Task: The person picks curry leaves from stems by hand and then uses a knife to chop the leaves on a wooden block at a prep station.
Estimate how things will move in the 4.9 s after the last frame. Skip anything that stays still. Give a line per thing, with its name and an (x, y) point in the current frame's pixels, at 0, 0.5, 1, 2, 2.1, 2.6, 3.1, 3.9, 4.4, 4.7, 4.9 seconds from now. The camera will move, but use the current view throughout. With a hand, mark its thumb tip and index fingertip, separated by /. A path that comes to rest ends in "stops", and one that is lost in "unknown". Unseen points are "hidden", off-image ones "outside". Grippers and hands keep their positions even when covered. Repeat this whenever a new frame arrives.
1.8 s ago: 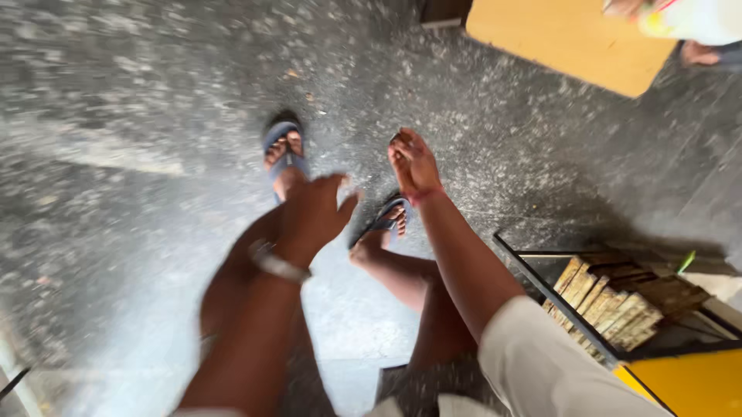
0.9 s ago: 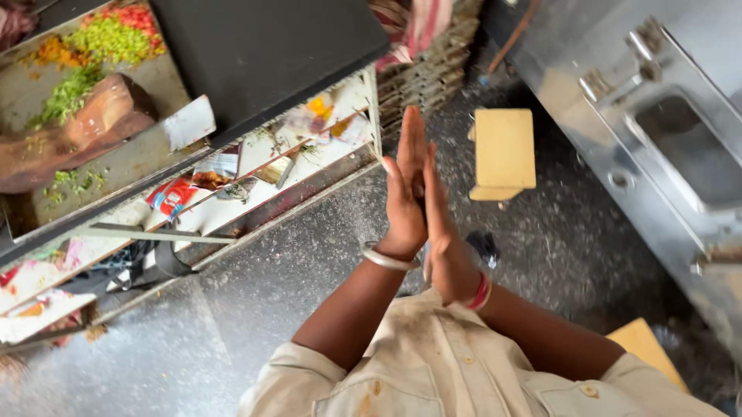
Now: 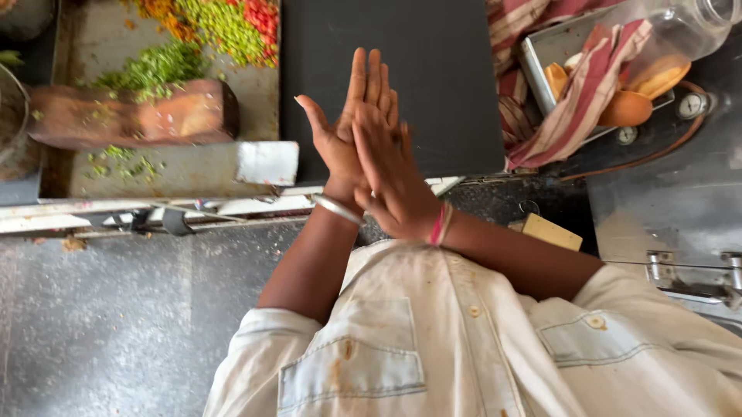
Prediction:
brown dough roll: hidden (404, 83) (410, 64) (419, 33) (408, 30) (409, 11) (411, 77) (395, 22) outside outside outside
left hand: (294, 98)/(364, 47) (320, 35)/(379, 18) (431, 106)/(427, 68) (430, 12)/outside outside (357, 61)/(333, 41) (357, 33)/(327, 14) (360, 40)/(328, 21) (364, 37)/(330, 18) stops
right hand: (359, 185)/(366, 120) (351, 117)/(359, 74) (477, 82)/(471, 70) (486, 29)/(483, 9) (472, 32)/(470, 12) (351, 18)/outside (409, 75)/(434, 30) outside (374, 44)/(385, 1) outside outside

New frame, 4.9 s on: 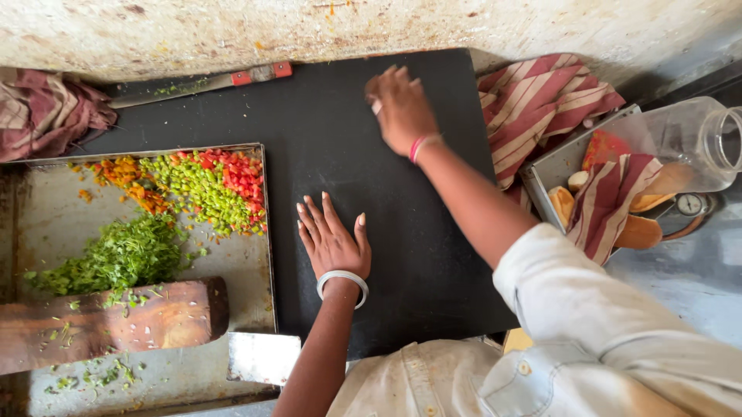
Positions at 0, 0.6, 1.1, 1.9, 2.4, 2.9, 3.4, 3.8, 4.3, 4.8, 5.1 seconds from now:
brown dough roll: (372, 88) hidden hidden hidden hidden (303, 165) (346, 162) (380, 159) hidden hidden hidden
left hand: (360, 215)/(320, 195) (362, 219)/(323, 197) (358, 216)/(317, 195) (370, 221)/(326, 201) (370, 217)/(325, 197) (354, 219)/(305, 194) (342, 220)/(297, 202) (343, 219)/(301, 201) (346, 216)/(305, 198) (346, 220)/(305, 199) (342, 223)/(296, 205)
right hand: (381, 106)/(389, 73) (337, 111)/(316, 95) (381, 105)/(386, 79) (347, 115)/(353, 77) (298, 98)/(312, 93) (337, 232)/(312, 210) (261, 125)/(272, 85) (408, 205)/(398, 177) (338, 129)/(325, 98) (359, 223)/(356, 191) (298, 172)/(302, 134)

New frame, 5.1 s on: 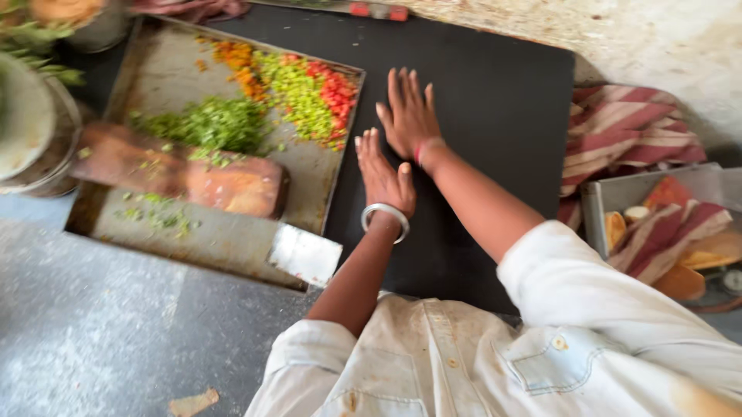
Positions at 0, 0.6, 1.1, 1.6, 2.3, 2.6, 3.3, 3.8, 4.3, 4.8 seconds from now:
brown dough roll: hidden (446, 207) (444, 223) (443, 239) hidden hidden hidden (474, 260) (457, 265) (391, 226)
left hand: (407, 163)/(371, 133) (355, 278)/(330, 222) (328, 255)/(304, 215) (385, 270)/(379, 225) (412, 266)/(397, 224) (431, 260)/(413, 221) (445, 261)/(425, 222) (443, 269)/(424, 233) (381, 307)/(361, 272) (393, 322)/(378, 283)
right hand: (380, 107)/(395, 72) (433, 249)/(429, 214) (369, 163)/(398, 133) (373, 227)/(398, 190) (470, 204)/(509, 182) (493, 132)/(522, 106) unknown

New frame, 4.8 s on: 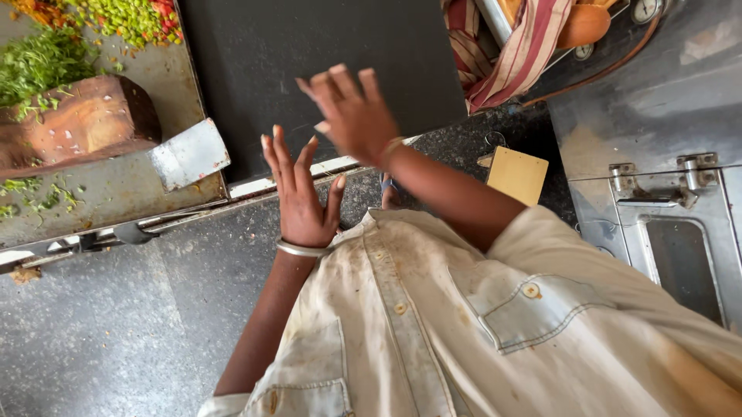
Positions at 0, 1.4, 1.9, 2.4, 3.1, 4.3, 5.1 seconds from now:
brown dough roll: (307, 88) (367, 96) hidden hidden hidden (278, 164) (230, 67)
left hand: (342, 176)/(309, 141) (304, 174)/(286, 157) (304, 180)/(288, 163) (323, 170)/(309, 154) (306, 169)/(287, 153) (298, 202)/(260, 192) (295, 215)/(263, 207)
right hand: (320, 121)/(316, 79) (359, 66)/(353, 49) (403, 135)/(404, 91) (395, 86)/(385, 52) (331, 177)/(310, 134) (337, 170)/(304, 148) (225, 62)/outside

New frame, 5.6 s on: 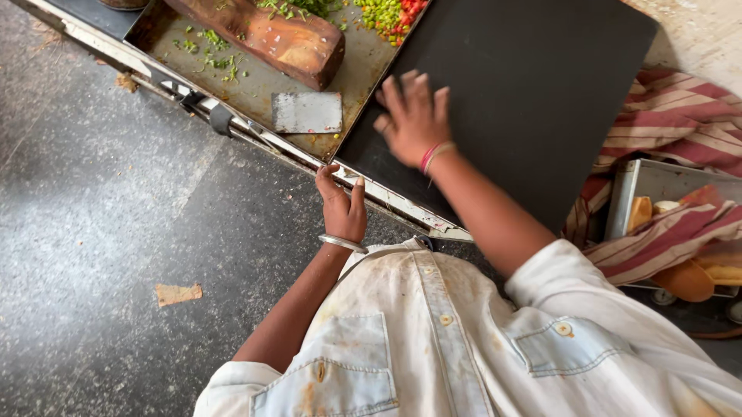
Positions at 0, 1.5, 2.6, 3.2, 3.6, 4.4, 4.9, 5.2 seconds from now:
brown dough roll: (381, 98) (398, 192) hidden hidden hidden (465, 33) outside outside
left hand: (358, 181)/(333, 165) (375, 171)/(382, 184) (444, 143)/(432, 130) (445, 150)/(429, 125) (453, 153)/(435, 125) (455, 145)/(432, 115) (458, 131)/(435, 101) (455, 131)/(432, 101)
right hand: (378, 126)/(392, 84) (402, 186)/(411, 146) (496, 140)/(517, 116) (444, 103)/(459, 59) (450, 97)/(487, 66) (447, 47)/(480, 12) outside outside

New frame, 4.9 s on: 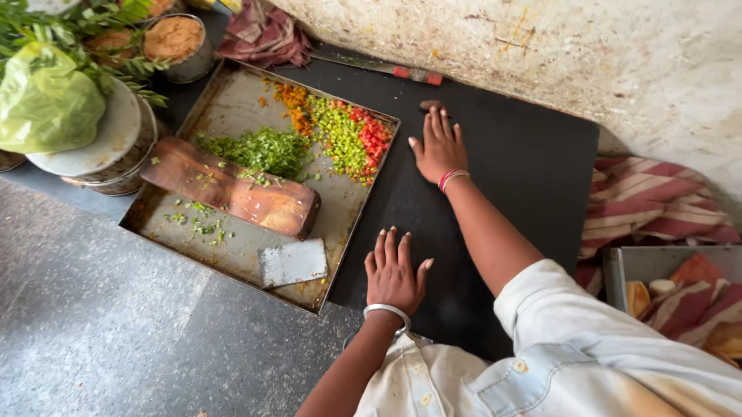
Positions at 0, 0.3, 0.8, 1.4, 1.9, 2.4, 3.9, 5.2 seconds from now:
brown dough roll: (431, 105) (438, 82) (430, 95) (423, 115) (420, 126) (431, 188) hidden (524, 255)
left hand: (428, 261)/(404, 234) (426, 262)/(401, 235) (423, 266)/(401, 240) (419, 261)/(396, 236) (421, 279)/(400, 251) (410, 264)/(396, 239) (414, 290)/(397, 269) (418, 286)/(399, 263)
right hand: (417, 129)/(430, 106) (417, 114)/(433, 86) (411, 133)/(432, 96) (415, 149)/(420, 129) (415, 138)/(424, 116) (414, 260)/(422, 228) (487, 211)/(518, 193) (526, 198)/(557, 183)

